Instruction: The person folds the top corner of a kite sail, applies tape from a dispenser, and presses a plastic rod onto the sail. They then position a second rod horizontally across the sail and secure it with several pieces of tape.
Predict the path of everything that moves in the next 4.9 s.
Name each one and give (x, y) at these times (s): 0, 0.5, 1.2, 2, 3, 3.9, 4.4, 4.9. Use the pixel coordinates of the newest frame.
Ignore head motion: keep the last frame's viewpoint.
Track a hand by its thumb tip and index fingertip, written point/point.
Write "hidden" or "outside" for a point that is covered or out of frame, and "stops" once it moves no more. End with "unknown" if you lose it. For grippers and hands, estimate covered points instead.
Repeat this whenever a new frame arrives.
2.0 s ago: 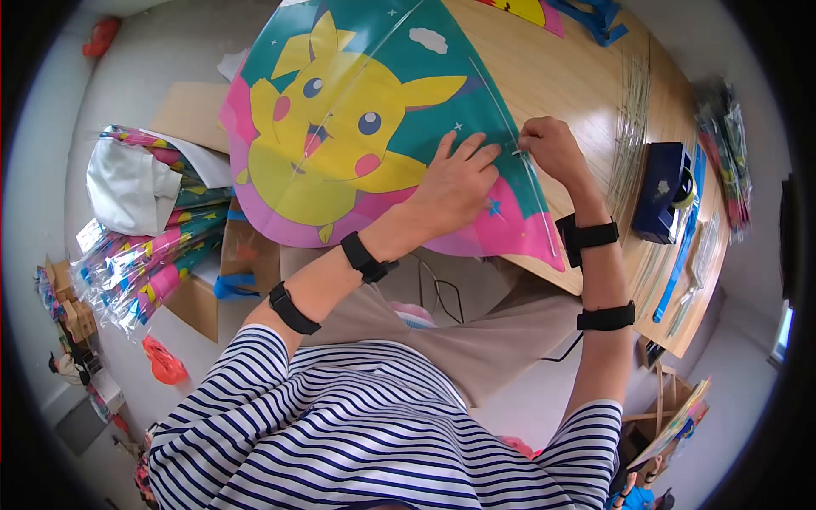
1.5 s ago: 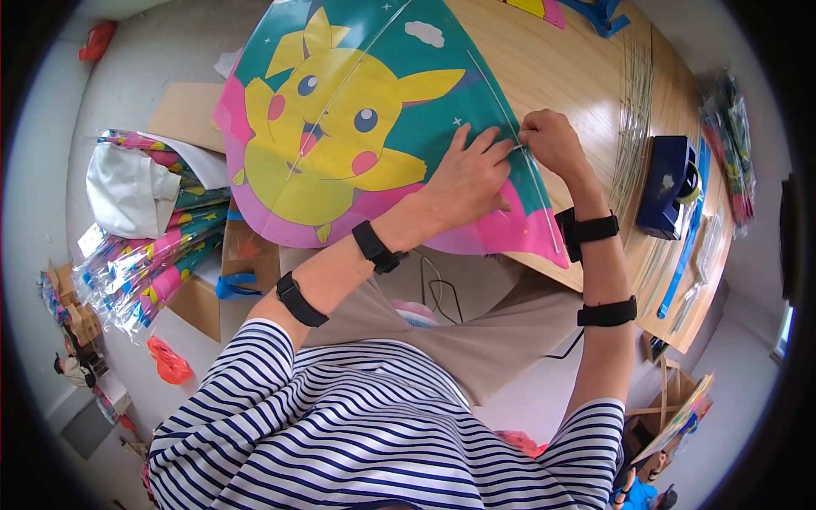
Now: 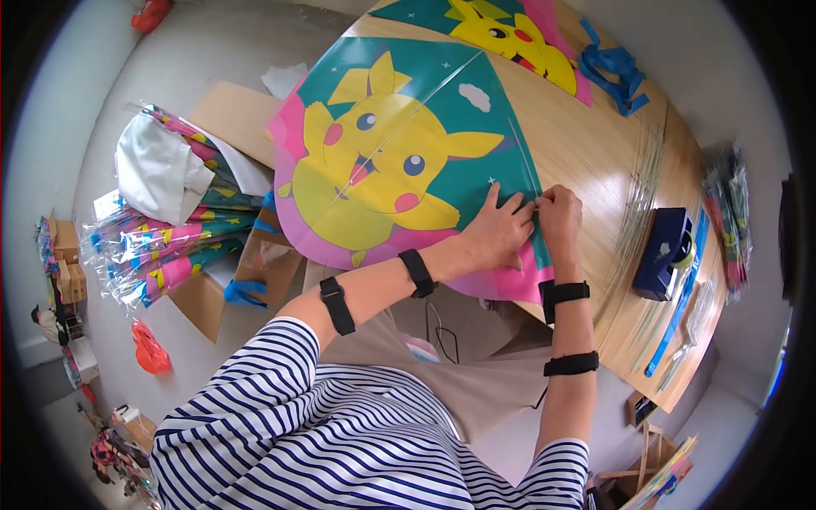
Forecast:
Pikachu kite sail: (389, 159) (401, 165) (522, 134) (495, 113) (490, 102) (486, 111) stops
thin pale rod: hidden hidden hidden hidden (554, 224) (506, 219) (519, 189) (513, 230)
left hand: (513, 265)/(526, 223) (342, 155)/(362, 130) (531, 188)/(542, 154) (521, 176)/(515, 131) (459, 181)/(455, 156) (498, 212)/(505, 216) (532, 193)/(536, 195) (513, 227)/(515, 229)
right hand: (538, 201)/(546, 203) (570, 217)/(568, 215) (558, 109)/(555, 84) (614, 257)/(618, 260) (578, 281)/(579, 272) (523, 275)/(536, 258) stops

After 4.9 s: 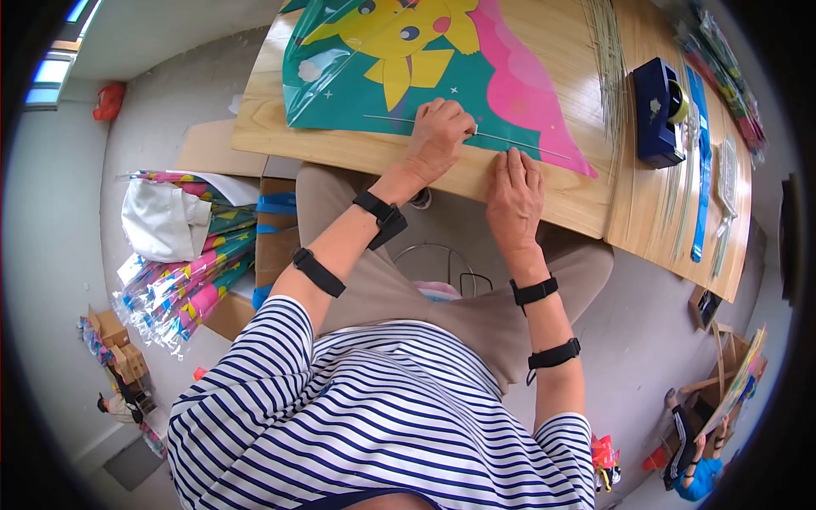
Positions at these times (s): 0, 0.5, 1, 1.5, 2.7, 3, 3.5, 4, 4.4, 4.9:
thin pale rod: (469, 133) (469, 144) (477, 148) (480, 149) (477, 148) stops
left hand: (468, 130)/(470, 131) (468, 140)/(469, 142) (476, 143)/(477, 145) (472, 145)/(479, 146) (481, 135)/(480, 130) (481, 139)/(484, 136) (476, 131)/(476, 131) (462, 143)/(463, 140) stops
right hand: (499, 177)/(507, 152) (492, 190)/(502, 163) (492, 192)/(503, 164) unknown

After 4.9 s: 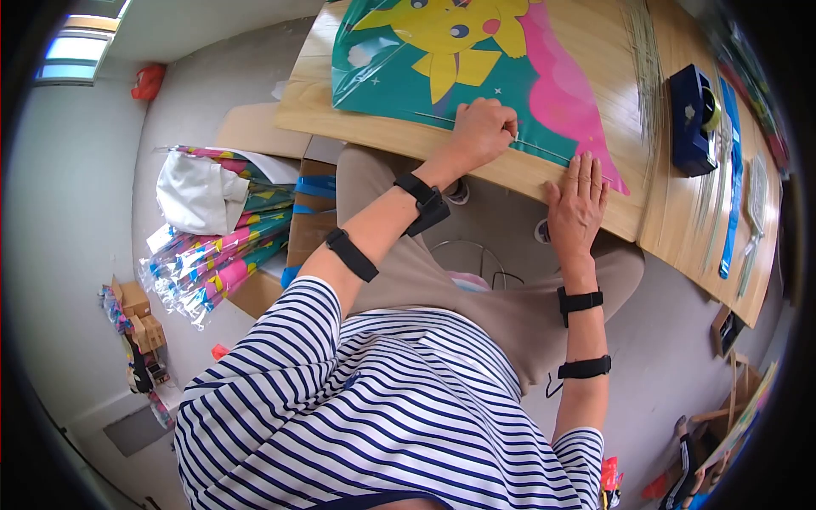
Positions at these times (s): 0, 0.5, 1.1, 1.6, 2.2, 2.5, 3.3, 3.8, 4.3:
left hand: (507, 133)/(508, 135) (507, 135)/(509, 137) (507, 137)/(507, 135) (509, 136)/(510, 136) (444, 108)/(444, 104) (394, 108)/(391, 104) (426, 120)/(424, 117) (497, 132)/(497, 133) (502, 142)/(501, 142)

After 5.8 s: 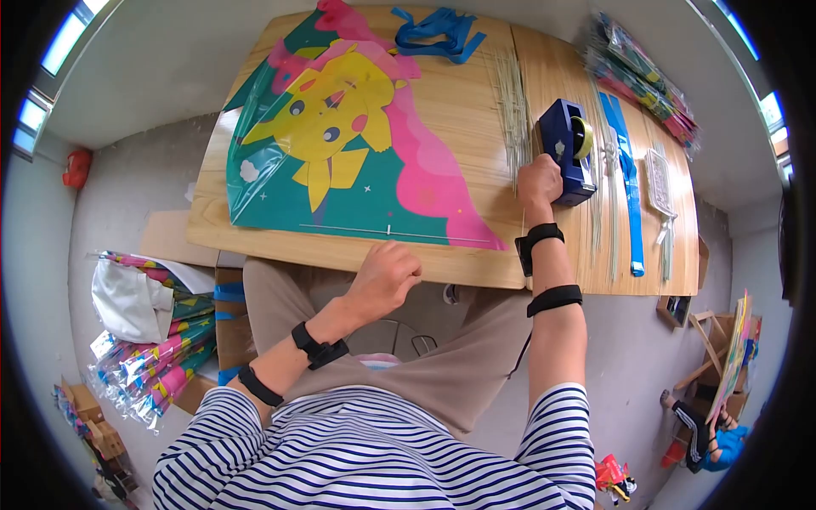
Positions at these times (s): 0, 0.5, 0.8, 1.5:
thin pale rod: (524, 134) (428, 169) (428, 206) (437, 250)
left hand: (417, 280)/(413, 277) (454, 223)/(458, 221) (449, 246)/(447, 249) (416, 223)/(414, 228)
right hand: (533, 166)/(535, 167) (481, 275)/(479, 284) (477, 322)/(479, 329) (505, 333)/(501, 321)

